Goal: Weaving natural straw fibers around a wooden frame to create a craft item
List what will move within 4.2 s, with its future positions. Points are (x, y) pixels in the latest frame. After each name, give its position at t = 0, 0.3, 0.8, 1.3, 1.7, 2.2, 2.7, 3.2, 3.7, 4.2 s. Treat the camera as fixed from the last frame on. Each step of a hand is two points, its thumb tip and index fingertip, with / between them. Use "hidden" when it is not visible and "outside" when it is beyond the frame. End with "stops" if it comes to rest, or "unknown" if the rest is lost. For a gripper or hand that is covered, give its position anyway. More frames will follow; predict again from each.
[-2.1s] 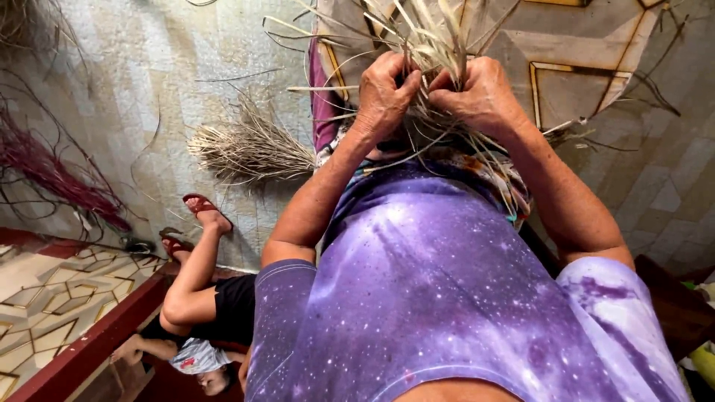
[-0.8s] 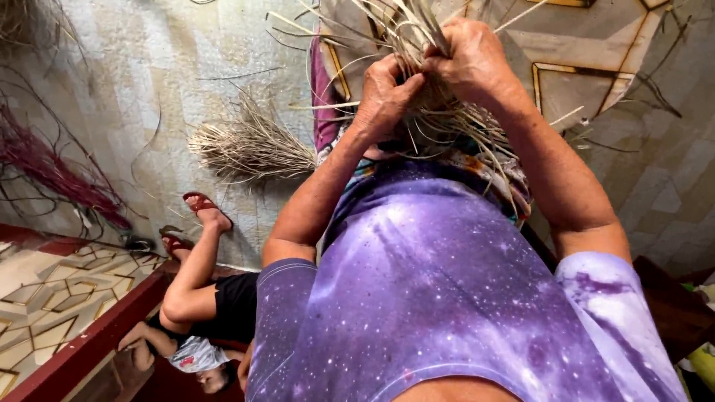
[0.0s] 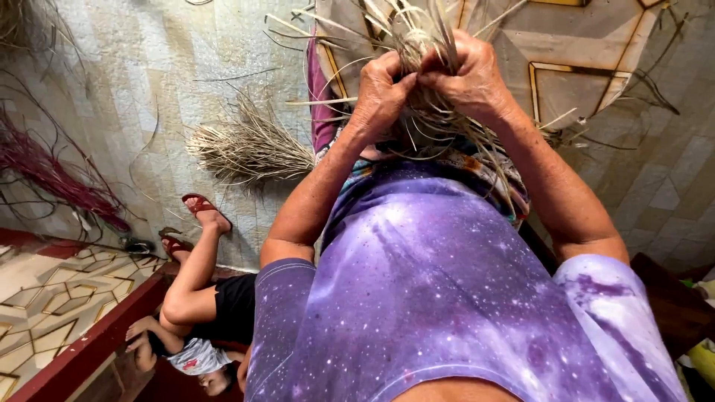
partly woven straw bundle: (427, 76) (428, 79) (427, 82) (429, 80) (432, 83) (429, 81) (432, 84) (432, 83) (429, 85) (439, 90)
left hand: (416, 79)/(423, 68) (429, 68)/(424, 79) (420, 71)/(419, 78) (419, 72)/(418, 74) (421, 74)/(420, 78) (421, 67)/(413, 77) (416, 71)/(411, 82) (424, 61)/(418, 77) (421, 60)/(413, 82) (433, 68)/(428, 75)
right hand: (420, 76)/(426, 73) (424, 94)/(421, 87) (435, 93)/(452, 105) (435, 93)/(441, 95) (431, 88)/(435, 98) (433, 96)/(433, 98) (432, 63)/(420, 61) (436, 57)/(449, 63) (439, 84)/(452, 88) (503, 70)/outside

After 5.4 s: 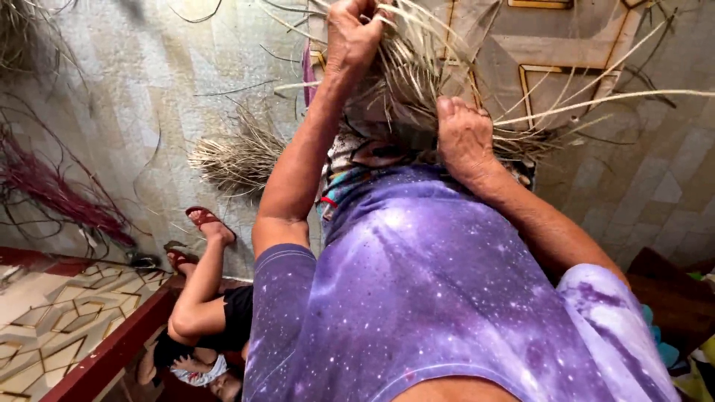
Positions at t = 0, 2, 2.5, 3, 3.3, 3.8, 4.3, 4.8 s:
partly woven straw bundle: (413, 73) (411, 88) (408, 87) (402, 87) (397, 89) stops
right hand: (448, 111)/(446, 110) (428, 147)/(436, 96) (429, 126)/(418, 113) (422, 114)/(413, 106) (415, 118)/(406, 107) (382, 124)/(408, 86) (406, 91)/(420, 79) (403, 95)/(416, 89)

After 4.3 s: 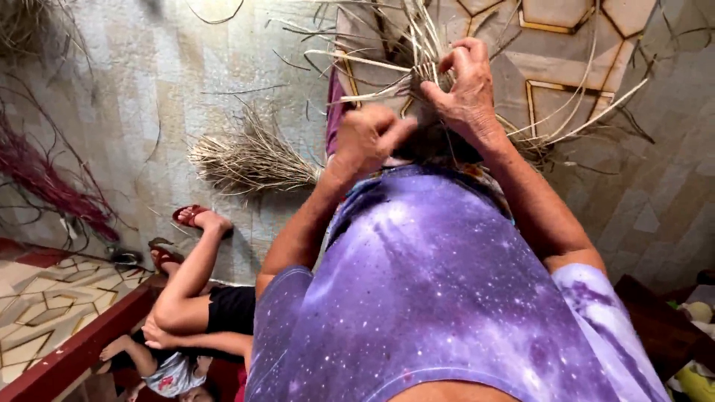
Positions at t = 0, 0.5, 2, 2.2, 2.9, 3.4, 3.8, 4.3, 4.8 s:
partly woven straw bundle: (425, 84) (420, 87) (425, 87) (424, 88) (433, 89) (465, 82) (455, 81) stops
left hand: (410, 114)/(387, 134) (414, 90)/(402, 76) (354, 55)/(376, 58) (394, 80)/(390, 76) (407, 58)/(403, 18) outside (410, 52)/(414, 57) (435, 48)/(433, 46) (442, 49)/(446, 49)
right hand: (429, 84)/(444, 73) (426, 89)/(438, 84) (432, 101)/(444, 89) (431, 101)/(444, 90) (435, 116)/(447, 116) (468, 108)/(472, 112) (446, 101)/(451, 102) (453, 104)/(455, 106) (456, 106)/(465, 112)

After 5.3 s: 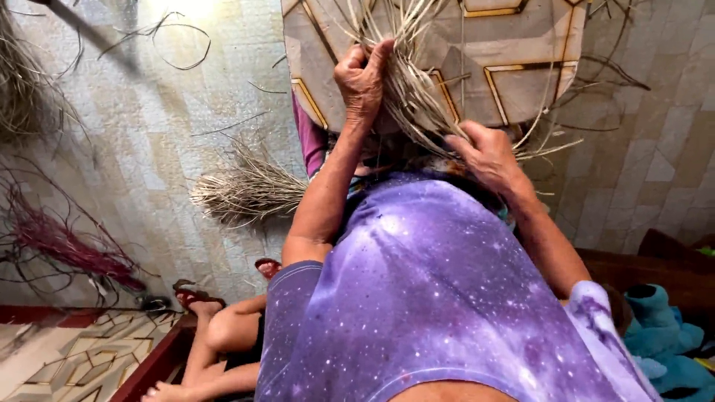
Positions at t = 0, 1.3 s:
partly woven straw bundle: (408, 89) (431, 68)
left hand: (388, 44)/(365, 75) (383, 50)/(383, 64)
right hand: (446, 137)/(466, 148) outside

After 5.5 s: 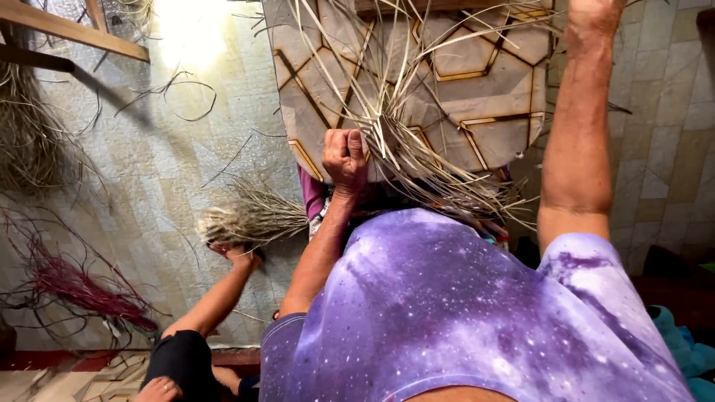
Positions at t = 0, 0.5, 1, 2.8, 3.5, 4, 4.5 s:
bamboo scraping stick: (416, 4) (416, 4) (416, 4) hidden hidden (606, 82) (348, 169)
left hand: (353, 130)/(356, 142) (350, 132)/(355, 143) (340, 147)/(350, 155) (311, 140)/(317, 135) (317, 147)/(321, 145) (338, 165)/(340, 164) (391, 147)/(397, 142)

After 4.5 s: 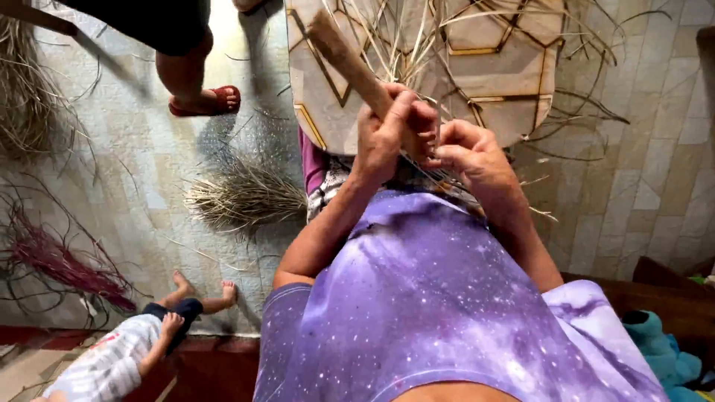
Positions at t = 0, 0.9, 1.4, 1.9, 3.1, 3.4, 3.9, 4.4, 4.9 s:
bamboo scraping stick: (369, 85) (432, 100) (442, 111) (455, 140) (398, 90) (398, 91) (408, 106) (413, 122) (411, 132)
single straw strip: (438, 125) (391, 109) (413, 126) (446, 141) (373, 131) (332, 149) (367, 125) (391, 140) (475, 125)
left hand: (407, 89)/(413, 88) (425, 131)/(412, 133) (433, 139)/(421, 141) (431, 173)/(414, 176) (396, 126)/(397, 131) (392, 127)/(392, 131) (400, 134)/(402, 145) (399, 153)/(407, 150) (394, 162)/(395, 173)
right hand: (435, 149)/(439, 143) (431, 130)/(429, 129) (447, 115)/(445, 123) (540, 69)/(531, 68) (405, 126)/(403, 124) (415, 130)/(416, 126) (400, 134)/(405, 133) (442, 98)/(444, 107) (563, 81)/(558, 83)

